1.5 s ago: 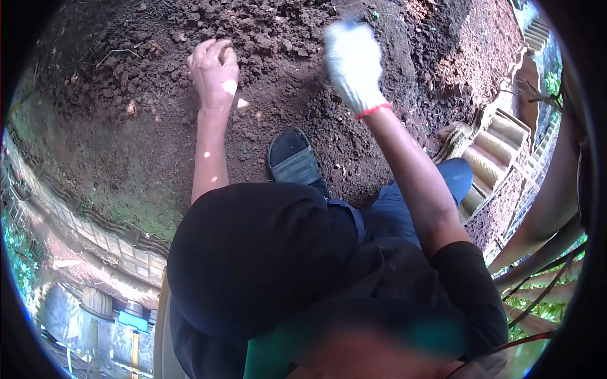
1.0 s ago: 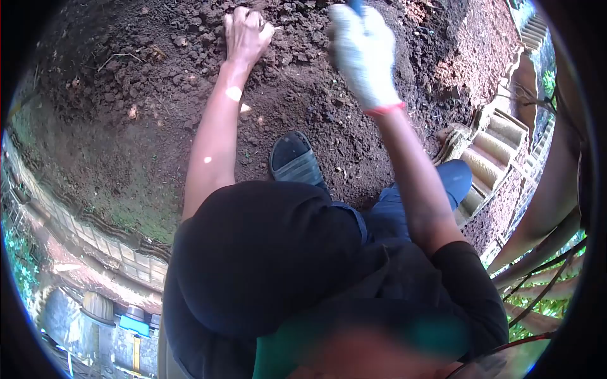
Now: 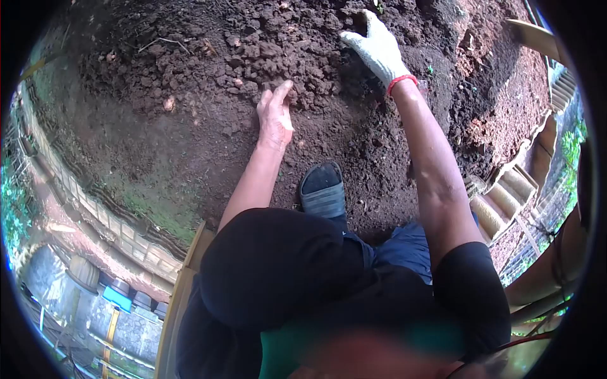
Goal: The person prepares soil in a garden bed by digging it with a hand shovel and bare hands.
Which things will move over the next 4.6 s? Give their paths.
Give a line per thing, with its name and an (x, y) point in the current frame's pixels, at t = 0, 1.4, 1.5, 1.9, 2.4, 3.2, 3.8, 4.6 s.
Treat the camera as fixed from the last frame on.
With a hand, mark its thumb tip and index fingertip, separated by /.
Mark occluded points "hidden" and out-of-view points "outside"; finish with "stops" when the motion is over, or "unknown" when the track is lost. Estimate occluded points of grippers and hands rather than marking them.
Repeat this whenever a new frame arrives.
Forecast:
narrow hand shovel with blue handle: hidden (421, 127) (421, 127) (421, 127) (421, 127) (421, 128) (438, 92) (426, 87)
left hand: (288, 83)/(283, 80) (301, 84)/(303, 79) (294, 55)/(306, 53) (213, 63)/(203, 53) (271, 119)/(256, 102) (273, 116)/(258, 111) (208, 121)/(180, 116) (209, 119)/(180, 115)
right hand: (343, 34)/(366, 12) (322, 56)/(343, 43) (285, 49)/(308, 43) (376, 7)/outside (367, 1)/outside (414, 149)/(428, 135) (444, 122)/(445, 98) (426, 98)/(423, 77)

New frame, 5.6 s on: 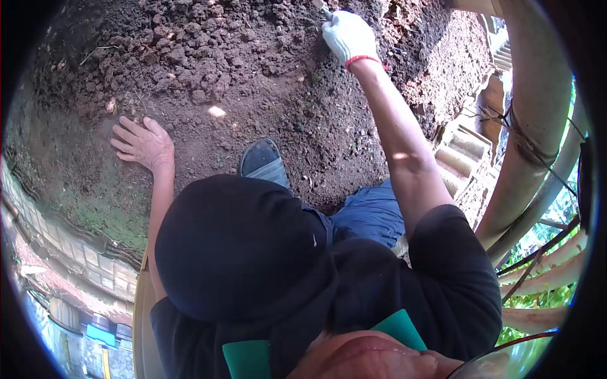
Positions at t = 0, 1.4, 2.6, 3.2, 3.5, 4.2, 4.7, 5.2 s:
narrow hand shovel with blue handle: (327, 13) (320, 1) (341, 71) (349, 81) (351, 70) (358, 88) (353, 104) (352, 112)
left hand: (147, 117)/(121, 117) (149, 118)/(121, 119) (148, 118)/(123, 119) (345, 80)/(356, 88) (350, 67)/(358, 74) (356, 99)/(369, 101) (343, 47)/(341, 27) (319, 75)/(321, 78)
right hand: (329, 21)/(332, 27) (303, 10)/(301, 15) (349, 94)/(346, 85) (351, 94)/(347, 92) (353, 84)/(354, 74) (355, 113)/(364, 97) (349, 133)/(357, 119) (348, 139)/(352, 128)

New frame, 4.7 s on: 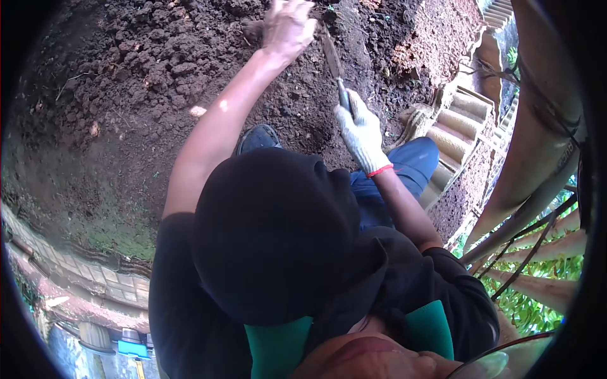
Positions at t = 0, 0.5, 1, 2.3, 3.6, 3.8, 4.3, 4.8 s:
narrow hand shovel with blue handle: (339, 78) (338, 85) hidden (340, 81) (312, 12) (311, 15) outside outside
dark brown soil clod: hidden hidden hidden hidden hidden (165, 19) (86, 75) hidden
left hand: (317, 20)/outside (294, 53)/(297, 56) (40, 136)/(42, 134) (75, 123)/(75, 118) outside (181, 13)/(169, 29) (87, 102)/(66, 115) (89, 107)/(66, 122)
right hand: (339, 109)/(345, 93) (339, 115)/(342, 104) (335, 107)/(338, 99) (341, 102)/(341, 95) (310, 28)/(315, 34) (308, 23)/(314, 34) (341, 7)/(343, 1) outside

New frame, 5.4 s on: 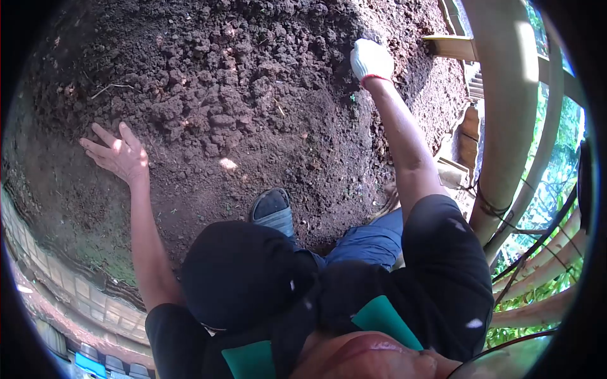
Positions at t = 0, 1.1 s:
right hand: (357, 48)/(360, 50) (369, 82)/(370, 82)

